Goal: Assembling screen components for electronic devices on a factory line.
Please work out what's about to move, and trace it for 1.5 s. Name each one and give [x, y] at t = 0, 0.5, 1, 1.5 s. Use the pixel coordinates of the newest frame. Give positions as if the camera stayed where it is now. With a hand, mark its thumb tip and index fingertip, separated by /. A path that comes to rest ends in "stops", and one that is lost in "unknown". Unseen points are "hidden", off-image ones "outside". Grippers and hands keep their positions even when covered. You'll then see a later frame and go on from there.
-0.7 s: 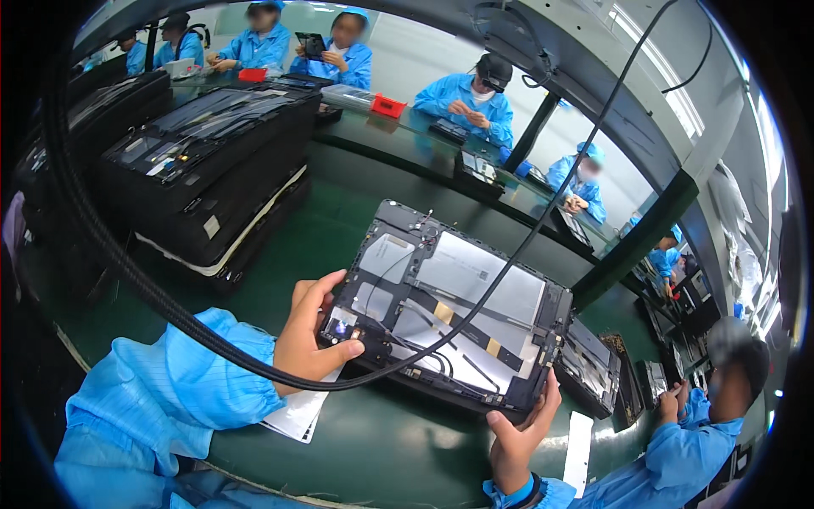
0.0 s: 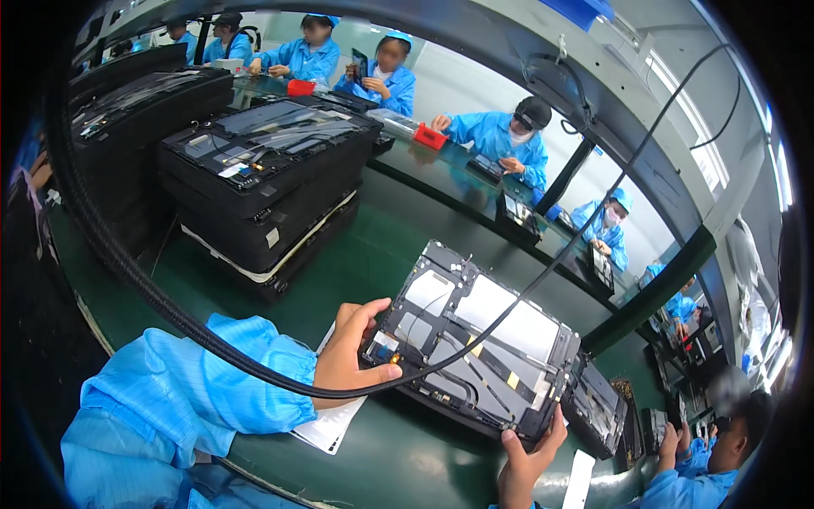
black screen assembly with silver panels and cables: [474, 341] [481, 307] [341, 45] [230, 81]
left hand: [396, 371]/[385, 303] [391, 350]/[373, 264] [212, 33]/outside [169, 170]/[147, 105]
right hand: [507, 434]/[557, 404] [514, 409]/[562, 378] [497, 148]/[506, 143] [391, 65]/[394, 64]

